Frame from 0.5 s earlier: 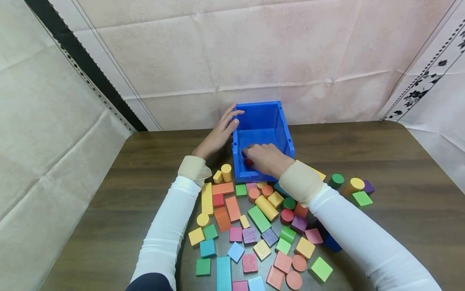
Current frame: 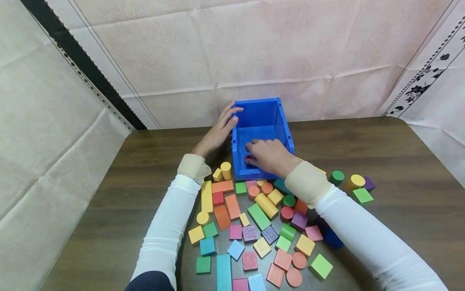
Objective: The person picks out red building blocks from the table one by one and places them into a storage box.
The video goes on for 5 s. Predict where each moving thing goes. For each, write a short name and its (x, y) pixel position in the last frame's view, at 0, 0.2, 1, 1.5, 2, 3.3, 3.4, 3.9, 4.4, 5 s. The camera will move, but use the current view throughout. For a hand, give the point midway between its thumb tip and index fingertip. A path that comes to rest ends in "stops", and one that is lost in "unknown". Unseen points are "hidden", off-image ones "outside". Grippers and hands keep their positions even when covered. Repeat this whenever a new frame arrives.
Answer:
right hand: (245, 157) (245, 156) (248, 162) (252, 165) (256, 169) (275, 182) (276, 184) (278, 196) (280, 212) (282, 218)

